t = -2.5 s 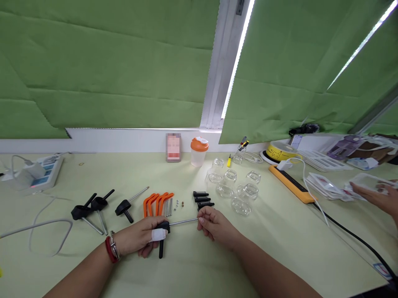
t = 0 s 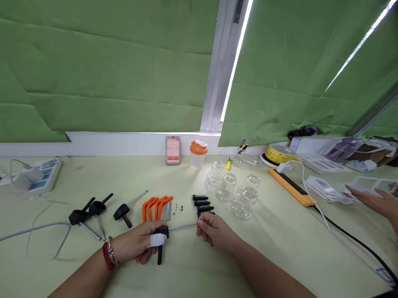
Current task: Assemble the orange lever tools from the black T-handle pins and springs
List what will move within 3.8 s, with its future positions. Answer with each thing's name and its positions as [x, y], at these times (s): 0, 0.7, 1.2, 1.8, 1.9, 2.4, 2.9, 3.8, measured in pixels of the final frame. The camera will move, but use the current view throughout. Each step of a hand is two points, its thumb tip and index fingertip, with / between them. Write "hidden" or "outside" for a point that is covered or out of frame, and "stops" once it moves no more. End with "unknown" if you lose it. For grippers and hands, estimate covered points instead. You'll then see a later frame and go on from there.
black T-handle pin: [165, 231] [165, 231] [165, 231] [165, 231] [165, 231] [165, 231] [165, 231] [107, 199]
left hand: [168, 236]/[166, 239] [168, 236]/[166, 240] [168, 236]/[166, 240] [168, 235]/[166, 239] [168, 236]/[166, 239] [168, 236]/[164, 241] [167, 238]/[165, 241] [115, 199]/[112, 203]

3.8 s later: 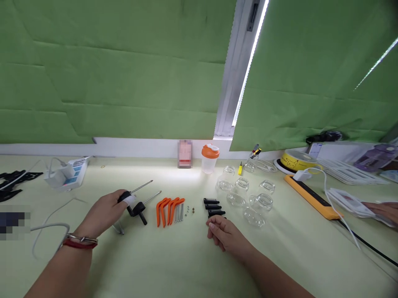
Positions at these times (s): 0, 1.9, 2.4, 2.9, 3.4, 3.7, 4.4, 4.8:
black T-handle pin: [127, 195] [132, 203] stops
black T-handle pin: [118, 228] [116, 201] [168, 239] [171, 243] [170, 242] [170, 243] [173, 242] [178, 237]
small metal nut: [193, 212] [193, 212] [193, 212] [193, 212] [194, 211] [194, 211] [211, 240] [212, 233]
left hand: [134, 196]/[131, 200] [116, 200]/[115, 194] [173, 252]/[170, 236] [163, 255]/[183, 248] [165, 276]/[183, 244] [158, 297]/[183, 243] [173, 255]/[178, 246] [177, 254]/[181, 241]
right hand: [209, 223]/[208, 228] [209, 225]/[208, 230] [208, 233]/[206, 233] [196, 213]/[196, 217] [195, 215]/[196, 216] [201, 222]/[197, 221] [216, 237]/[213, 243] [212, 232]/[212, 232]

